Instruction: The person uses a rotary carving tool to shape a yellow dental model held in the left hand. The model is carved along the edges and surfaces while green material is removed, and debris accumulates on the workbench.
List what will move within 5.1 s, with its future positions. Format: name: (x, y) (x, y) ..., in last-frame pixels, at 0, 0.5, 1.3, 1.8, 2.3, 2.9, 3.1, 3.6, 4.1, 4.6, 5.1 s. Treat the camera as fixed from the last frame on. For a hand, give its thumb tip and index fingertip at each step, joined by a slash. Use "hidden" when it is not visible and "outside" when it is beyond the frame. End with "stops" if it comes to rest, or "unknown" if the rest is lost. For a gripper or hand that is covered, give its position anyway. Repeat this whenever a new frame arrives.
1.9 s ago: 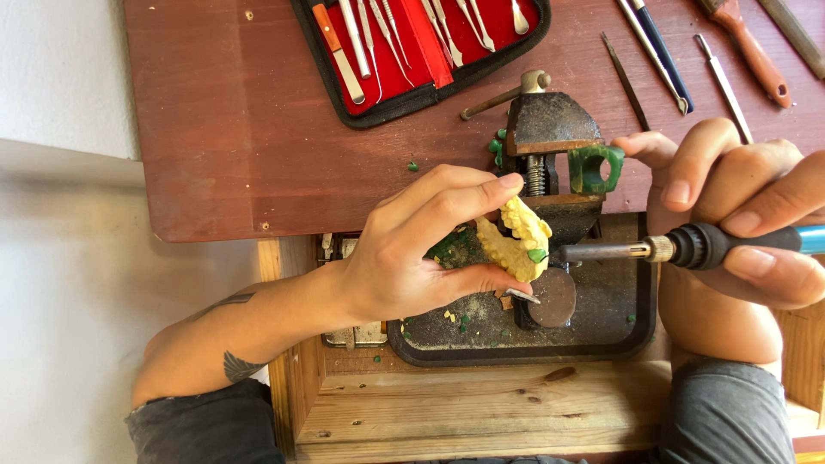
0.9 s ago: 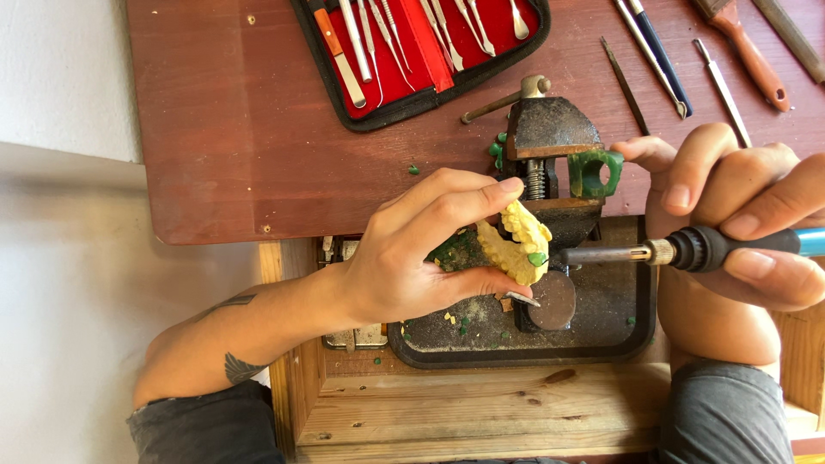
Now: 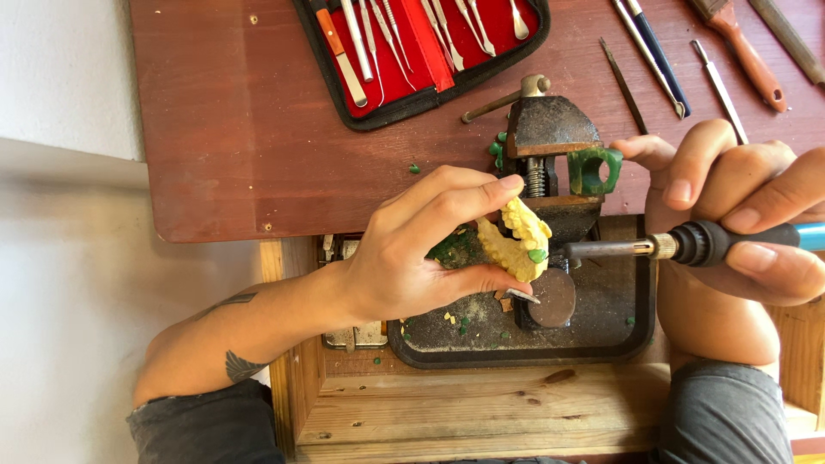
yellow dental model with green wax tooth: (518, 244) (519, 245) (520, 246) (484, 235) (460, 217) (484, 245) (499, 260) (508, 254) stops
blue and black pen-shaped carving tool: (697, 244) (696, 242) (761, 160) (750, 160) (743, 159) (743, 158) (742, 159) (759, 160) (693, 252) (678, 251) (677, 251)
left hand: (524, 291)/(509, 188) (521, 288)/(509, 188) (526, 289)/(511, 189) (507, 274)/(462, 198) (430, 267)/(458, 181) (487, 303)/(489, 191) (509, 317)/(501, 218) (519, 312)/(508, 215) (533, 310)/(502, 220) (538, 311)/(498, 221) (540, 313)/(495, 222)
right hand: (747, 256)/(743, 235) (747, 256)/(747, 226) (808, 158)/(798, 150) (799, 152)/(794, 137) (787, 153)/(783, 135) (785, 154)/(784, 132) (788, 153)/(784, 132) (802, 156)/(797, 137) (744, 268)/(743, 234) (725, 269)/(724, 235) (724, 270)/(719, 239)

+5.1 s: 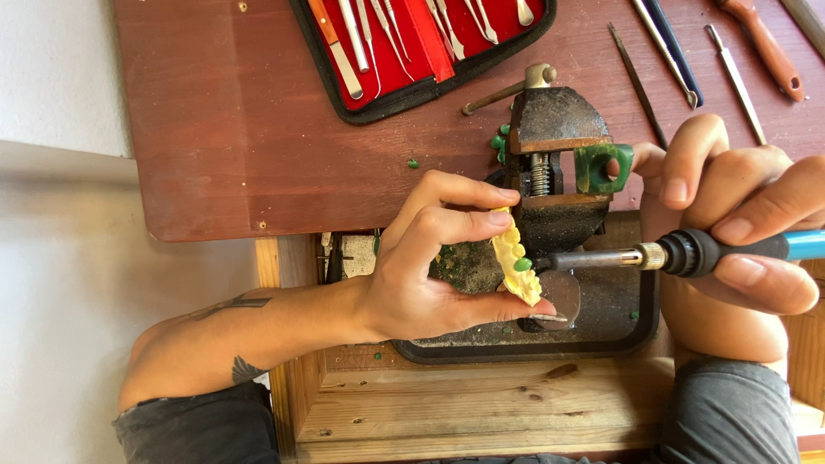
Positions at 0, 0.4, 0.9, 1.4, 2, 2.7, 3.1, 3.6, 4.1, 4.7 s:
left hand: (544, 316)/(497, 224) (542, 317)/(498, 224) (542, 317)/(498, 224) (541, 318)/(498, 222) (544, 317)/(496, 224) (542, 318)/(496, 224) (542, 316)/(497, 226) (540, 317)/(496, 224) (531, 328)/(502, 214) (505, 326)/(511, 204)
right hand: (739, 273)/(735, 240) (733, 270)/(733, 236) (735, 258)/(735, 226) (735, 253)/(735, 223) (737, 251)/(733, 221) (741, 252)/(737, 222) (737, 251)/(737, 222) (739, 253)/(739, 223) (746, 258)/(742, 225) (746, 251)/(750, 222)

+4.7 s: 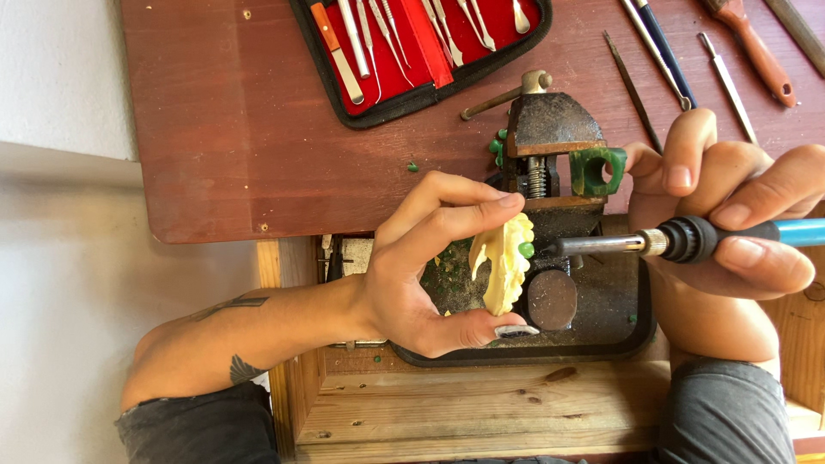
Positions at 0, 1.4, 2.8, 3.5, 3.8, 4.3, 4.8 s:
left hand: (502, 325)/(507, 206) (467, 283)/(512, 241) stops

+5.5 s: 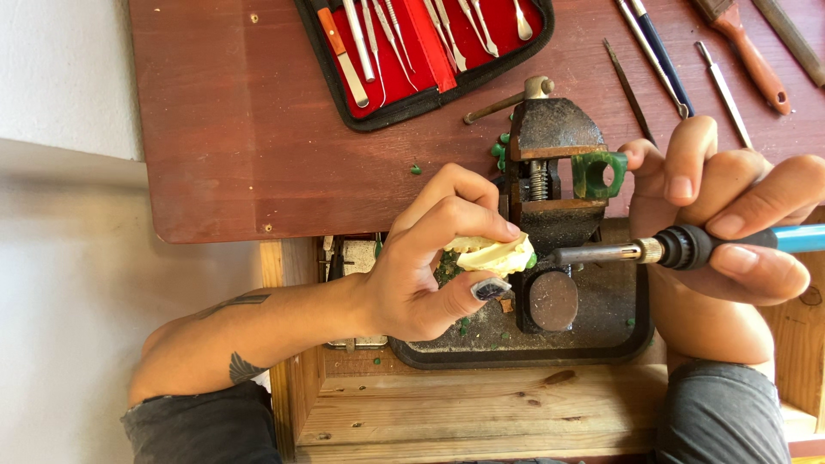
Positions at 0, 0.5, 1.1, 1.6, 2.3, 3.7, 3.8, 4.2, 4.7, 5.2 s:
yellow dental model with green wax tooth: (495, 255) (485, 251) (492, 255) (503, 261) (506, 256) (515, 269) (517, 269) (526, 271) (529, 273) (519, 268)
blue and black pen-shaped carving tool: (683, 247) (719, 237) (794, 135) (775, 142) (751, 155) (749, 155) (749, 155) (733, 217) (700, 242) (698, 232)
left hand: (477, 282)/(514, 234) (462, 267)/(499, 229) (440, 237)/(453, 203) (459, 284)/(453, 228) (450, 249)/(464, 213) (481, 258)/(499, 226) (481, 260)/(496, 225) (488, 266)/(493, 236) (482, 272)/(494, 259) (489, 254)/(500, 205)
right hand: (730, 257)/(737, 233) (765, 247)/(769, 223) outside (775, 181)/(820, 129) (795, 154)/(794, 132) (793, 153)/(792, 134) (796, 153)/(788, 132) (779, 232)/(779, 196) (737, 266)/(756, 230) (735, 252)/(753, 218)

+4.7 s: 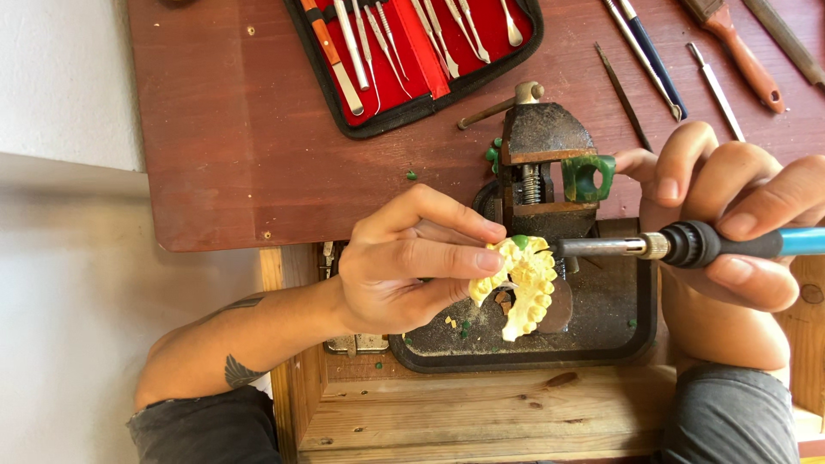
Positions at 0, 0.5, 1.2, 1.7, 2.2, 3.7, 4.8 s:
yellow dental model with green wax tooth: (520, 277) (509, 272) (491, 251) (495, 253) (496, 255) (494, 254) (489, 251)
blue and black pen-shaped carving tool: (690, 244) (688, 234) (682, 224) (680, 226) (680, 224) (681, 225) (691, 225)
left hand: (473, 276)/(484, 263) (481, 259)/(490, 211) (479, 232)/(491, 174) (483, 235)/(492, 175) (482, 237)/(490, 177) (483, 234)/(487, 176) (487, 236)/(498, 176)
right hand: (727, 266)/(743, 231) (725, 252)/(741, 219) (719, 246)/(734, 214) (716, 247)/(734, 215) (713, 242)/(730, 213) (719, 242)/(734, 213) (727, 239)/(739, 209)

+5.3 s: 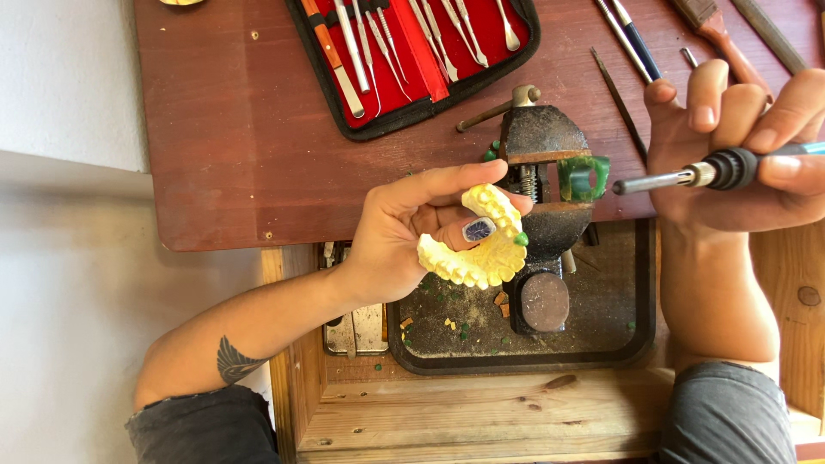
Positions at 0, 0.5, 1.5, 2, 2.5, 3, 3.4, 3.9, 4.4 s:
blue and black pen-shaped carving tool: (728, 169) (726, 166) (740, 178) (684, 230) (688, 233) (675, 231) stops
left hand: (482, 233)/(498, 172) (484, 237)/(496, 173) (487, 246)/(496, 177) (478, 246)/(491, 191) stops
right hand: (769, 169)/(764, 144) (766, 157)/(762, 139) (778, 175)/(774, 156) (725, 241)/(733, 212) (732, 246)/(734, 217) (718, 240)/(723, 211) stops

